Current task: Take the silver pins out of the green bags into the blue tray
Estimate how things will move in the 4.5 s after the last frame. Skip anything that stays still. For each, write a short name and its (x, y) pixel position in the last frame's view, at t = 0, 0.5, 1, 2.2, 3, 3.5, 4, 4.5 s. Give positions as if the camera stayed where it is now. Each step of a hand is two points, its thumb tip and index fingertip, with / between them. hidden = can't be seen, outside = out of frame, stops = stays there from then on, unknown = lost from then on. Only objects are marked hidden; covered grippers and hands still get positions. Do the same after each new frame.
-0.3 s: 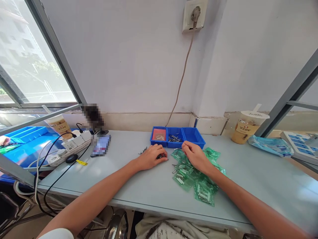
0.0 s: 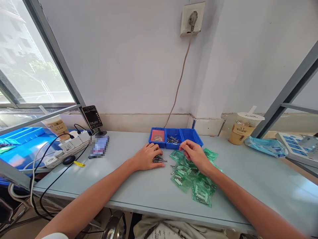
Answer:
silver pin: (180, 148) (175, 148) (179, 141) hidden hidden hidden hidden hidden
silver pin: hidden hidden hidden (167, 160) (174, 154) (179, 148) (182, 143) (177, 144)
left hand: (165, 167)/(162, 157) (164, 159)/(161, 157) (164, 160)/(162, 158) (166, 160)/(165, 160) (166, 160)/(164, 160) (166, 162)/(163, 158) stops
right hand: (180, 143)/(182, 149) (178, 149)/(184, 151) (180, 144)/(178, 146) (170, 162)/(168, 162) (176, 151)/(179, 153) (178, 145)/(180, 148) (182, 141)/(184, 147) (179, 146)/(177, 144)

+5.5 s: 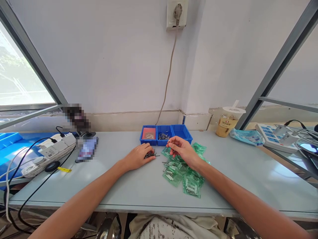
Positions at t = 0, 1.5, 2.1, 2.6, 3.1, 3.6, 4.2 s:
silver pin: hidden hidden (161, 158) (169, 147) (166, 142) (168, 141) (168, 143)
right hand: (168, 143)/(169, 144) (169, 141)/(172, 148) (162, 163)/(164, 160) (169, 144)/(169, 146) (168, 146)/(169, 144) (169, 142)/(167, 144) (167, 144)/(170, 144)

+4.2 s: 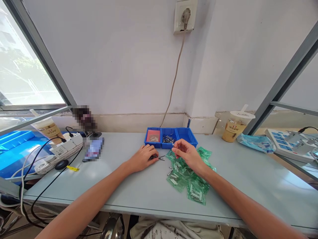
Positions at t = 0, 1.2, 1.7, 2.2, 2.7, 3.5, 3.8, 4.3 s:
silver pin: hidden hidden hidden hidden hidden (163, 153) (166, 154) (172, 150)
left hand: (159, 159)/(157, 158) (159, 158)/(158, 158) (159, 159)/(158, 158) (159, 159)/(158, 158) (161, 159)/(160, 159) (155, 166)/(154, 153) (157, 163)/(158, 152) (155, 166)/(151, 150)
right hand: (173, 148)/(175, 148) (173, 148)/(176, 148) (174, 146)/(173, 149) (174, 145)/(178, 152) (165, 165)/(163, 165) (169, 153)/(165, 156) (170, 154)/(169, 156) (176, 149)/(174, 152)

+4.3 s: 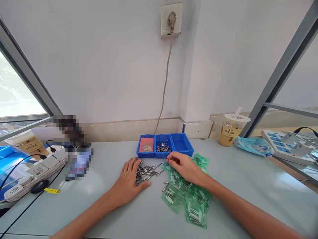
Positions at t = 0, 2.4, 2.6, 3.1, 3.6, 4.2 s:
pile of silver pins: (145, 173) (142, 172) (142, 172) (142, 172) (148, 172) (152, 174)
silver pin: (166, 161) (175, 153) (173, 155) (174, 154) (167, 159) (167, 154)
left hand: (149, 181)/(144, 161) (66, 123)/(54, 121) (66, 122)/(54, 121) (127, 163)/(123, 150) (152, 186)/(147, 165) (160, 182)/(156, 166)
right hand: (170, 159)/(168, 162) (176, 152)/(175, 159) (175, 152)/(175, 160) (174, 151)/(177, 161) (168, 157)/(169, 160) (169, 153)/(168, 155)

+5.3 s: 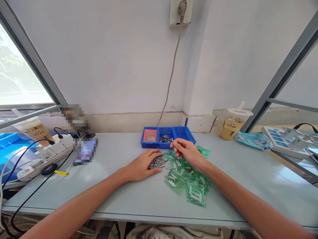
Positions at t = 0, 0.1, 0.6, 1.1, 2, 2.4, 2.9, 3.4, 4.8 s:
silver pin: hidden hidden hidden (161, 159) (166, 150) (166, 142) (167, 146) (166, 145) hidden
left hand: (161, 170)/(164, 155) (161, 170)/(164, 156) (161, 167)/(164, 158) (160, 164)/(162, 159) (158, 162)/(160, 158) stops
right hand: (173, 142)/(172, 148) (173, 142)/(172, 147) (175, 135)/(172, 141) (164, 160)/(163, 160) (167, 150)/(167, 154) (171, 145)/(166, 145) (168, 147)/(169, 148) (167, 149)/(169, 149) (166, 158)/(166, 161)

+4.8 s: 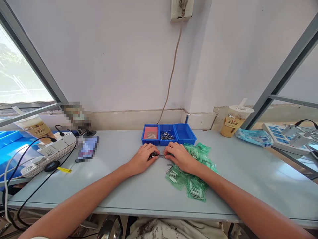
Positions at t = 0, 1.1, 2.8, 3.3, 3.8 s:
milk tea cup with straw: (234, 121) (234, 121) (245, 128) (235, 142) (219, 165)
right hand: (166, 154)/(166, 157) (174, 134)/(172, 132) (234, 123)/(241, 118) unknown

